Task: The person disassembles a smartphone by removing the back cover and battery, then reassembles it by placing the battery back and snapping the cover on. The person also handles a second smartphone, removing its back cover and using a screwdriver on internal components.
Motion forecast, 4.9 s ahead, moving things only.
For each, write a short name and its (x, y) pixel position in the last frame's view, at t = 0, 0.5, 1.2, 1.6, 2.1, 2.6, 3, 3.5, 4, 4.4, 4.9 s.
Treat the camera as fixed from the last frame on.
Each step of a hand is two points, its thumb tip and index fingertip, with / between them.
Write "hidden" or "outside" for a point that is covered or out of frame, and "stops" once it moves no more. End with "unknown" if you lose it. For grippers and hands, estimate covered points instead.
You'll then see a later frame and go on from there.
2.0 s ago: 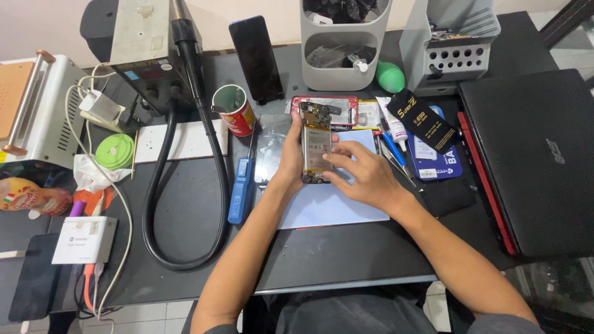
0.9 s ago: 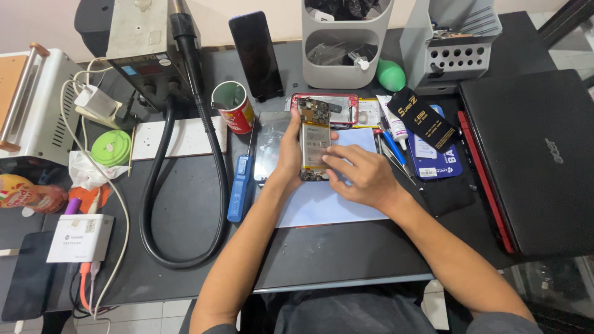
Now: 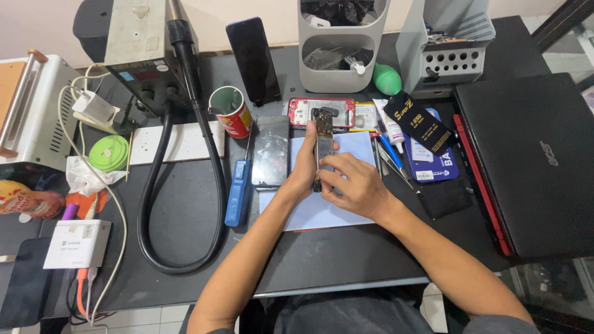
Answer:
black smartphone with open back: (323, 148) (315, 145) (289, 133) (298, 134) (310, 137) (314, 139) (318, 139) (312, 140) (318, 149) (320, 151) (323, 152)
silver phone battery: (325, 151) (323, 148) (327, 115) (316, 109) (322, 110) stops
black Super Z card: (419, 122) (419, 122) (419, 122) (419, 122) (419, 122) (419, 122) (419, 122) (419, 122) (416, 119) (414, 120) (381, 105)
small phone circuit board: (323, 122) (313, 116) (276, 108) (288, 105) (305, 107) (307, 110) hidden hidden hidden hidden hidden
left hand: (307, 123)/(335, 147) (298, 118)/(330, 139) (257, 112)/(296, 113) (265, 110)/(311, 113) (282, 111)/(322, 112) (300, 114)/(329, 125) (304, 118)/(317, 111) (307, 120)/(327, 122) (284, 113)/(330, 119) (288, 112)/(334, 122) (293, 117)/(337, 127)
right hand: (326, 181)/(322, 173) (331, 179)/(331, 169) (343, 116)/(338, 106) (328, 116)/(321, 109) (345, 116)/(338, 110) (326, 161)/(329, 144) (324, 170)/(327, 152) (335, 155)/(331, 156) (413, 141)/(436, 110) (410, 143)/(441, 117) (373, 125)/(387, 104)

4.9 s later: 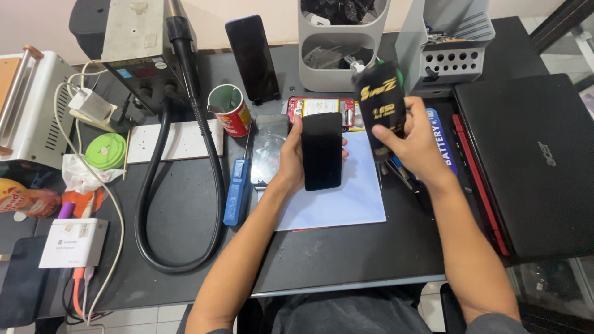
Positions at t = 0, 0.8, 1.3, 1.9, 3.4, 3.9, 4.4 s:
black smartphone with open back: (322, 151) (329, 155) (329, 156) (330, 156) (333, 158) stops
black Super Z card: (381, 104) (411, 129) (411, 137) (412, 135) (410, 124) (399, 142) (401, 146)
left hand: (292, 115)/(337, 126) (309, 126)/(347, 134) (311, 130)/(347, 135) (312, 129)/(348, 134) (353, 153)/(320, 138) (354, 156)/(325, 144) (351, 156)/(328, 140)
right hand: (373, 124)/(387, 104) (366, 133)/(367, 125) (365, 133)/(366, 126) (361, 133)/(363, 129) (357, 147)/(359, 140) stops

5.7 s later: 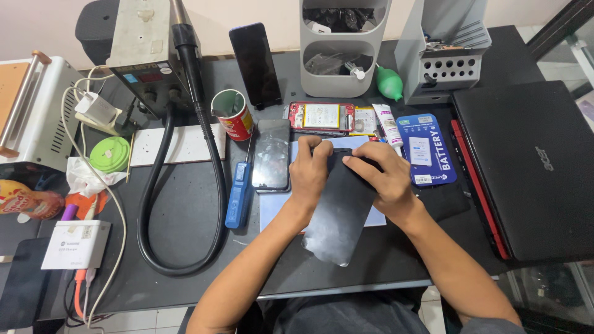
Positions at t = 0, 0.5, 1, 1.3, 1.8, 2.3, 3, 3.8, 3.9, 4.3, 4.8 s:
black Super Z card: (340, 210) (342, 206) (348, 192) (387, 144) (351, 174) (387, 140) (410, 125) (399, 149) (397, 151) (364, 185) (380, 140)
left hand: (325, 153)/(329, 143) (326, 152)/(326, 142) (342, 160)/(334, 148) (354, 159)/(332, 145) (347, 166)/(334, 147) (354, 159)/(330, 143) (357, 156)/(330, 145) (350, 154)/(325, 144) stops
right hand: (349, 175)/(347, 157) (350, 172)/(352, 154) (351, 173)/(356, 153) (360, 155)/(362, 150) (356, 170)/(359, 153) (358, 155)/(361, 152) (365, 152)/(365, 144) (361, 158)/(365, 154) (360, 157)/(364, 155) (352, 162)/(362, 152) (353, 155)/(359, 150)

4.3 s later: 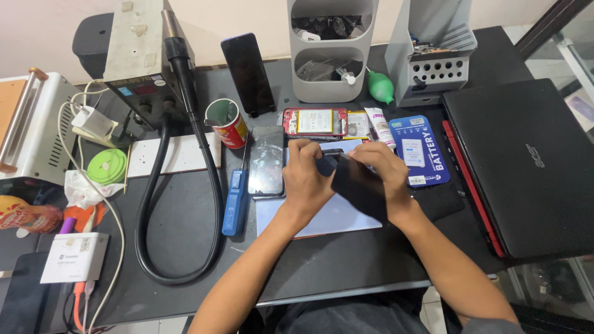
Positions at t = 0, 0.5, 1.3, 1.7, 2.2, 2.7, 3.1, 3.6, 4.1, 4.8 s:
black smartphone with open back: (328, 162) (328, 161) (327, 155) (325, 154) (327, 158) (335, 172) (334, 174) stops
black Super Z card: (360, 188) (374, 143) (380, 130) (376, 117) (383, 109) (396, 104) (389, 110) (375, 109) (374, 117) (373, 114)
left hand: (343, 161)/(317, 149) (346, 158)/(318, 145) (346, 157)/(316, 131) (340, 161)/(307, 118) (300, 130)/(347, 145) (322, 141)/(352, 168) (324, 142)/(350, 171) (329, 145)/(348, 178) (335, 151)/(347, 187) (318, 138)/(345, 162)
right hand: (347, 165)/(357, 155) (348, 159)/(353, 153) (349, 158)/(349, 147) (346, 154)/(347, 145) (351, 149)/(351, 147) (366, 139)/(365, 133) (360, 145)/(357, 139) (356, 148)/(354, 142) (360, 152)/(356, 146) (362, 149)/(360, 138)

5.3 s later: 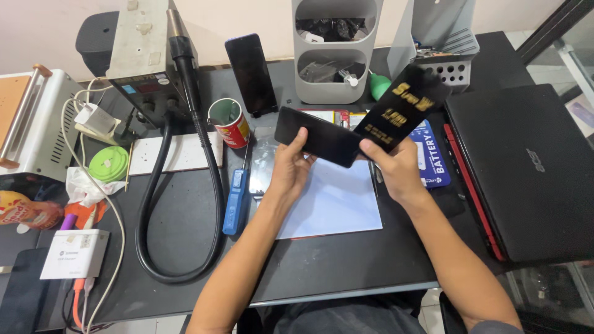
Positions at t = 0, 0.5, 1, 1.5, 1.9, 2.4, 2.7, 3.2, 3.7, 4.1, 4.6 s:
black smartphone with open back: (317, 136) (304, 143) (310, 146) (312, 155) (311, 158) (324, 167) (322, 167) (323, 167) (327, 171) stops
black Super Z card: (402, 109) (363, 127) (371, 135) (360, 141) (360, 139) (369, 131) (367, 133) (371, 130) (378, 125) stops
left hand: (303, 131)/(308, 127) (293, 127)/(307, 126) (268, 119)/(316, 115) (276, 124)/(307, 112) (276, 130)/(304, 118) (291, 136)/(317, 127) (289, 134)/(316, 125) (291, 136)/(317, 126) (298, 135)/(326, 129) (299, 136)/(327, 130) (302, 133)/(332, 131)
right hand: (364, 143)/(362, 136) (345, 158)/(344, 156) (342, 161)/(344, 148) (341, 173)/(341, 156) (338, 168)/(333, 149) (343, 157)/(344, 152) (339, 160)/(334, 148) (343, 155)/(343, 151) (347, 149)/(347, 147) (348, 148)/(347, 149) (350, 146)/(352, 142)

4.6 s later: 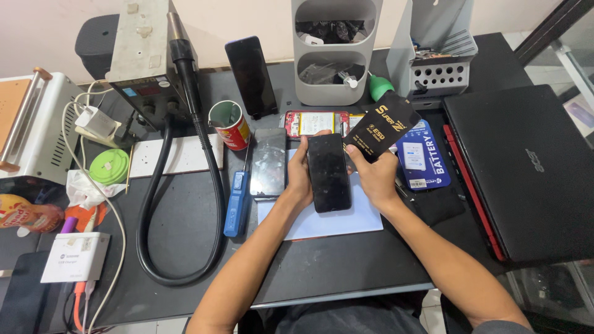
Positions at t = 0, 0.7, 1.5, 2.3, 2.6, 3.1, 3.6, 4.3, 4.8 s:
black smartphone with open back: (329, 173) (326, 173) (328, 173) (305, 156) (296, 153) (296, 153) (318, 172) (325, 190) (326, 189)
black Super Z card: (381, 127) (382, 127) (388, 122) (416, 134) stops
small phone circuit board: hidden hidden (333, 214) (333, 214) (333, 214) (338, 212) (351, 131) (310, 121) (297, 123)
left hand: (301, 135)/(331, 132) (303, 135)/(333, 133) (301, 135)/(332, 130) (266, 127)/(296, 116) (256, 126)/(285, 110) (257, 128)/(284, 112) (297, 132)/(325, 133) (321, 143)/(352, 156) (322, 142)/(353, 154)
right hand: (350, 147)/(352, 144) (350, 147)/(349, 149) (356, 141)/(351, 145) (422, 155)/(447, 121) (355, 198)/(352, 177) (351, 222)/(344, 200) (356, 146)/(364, 126) (305, 131)/(317, 117) (294, 130)/(304, 123)

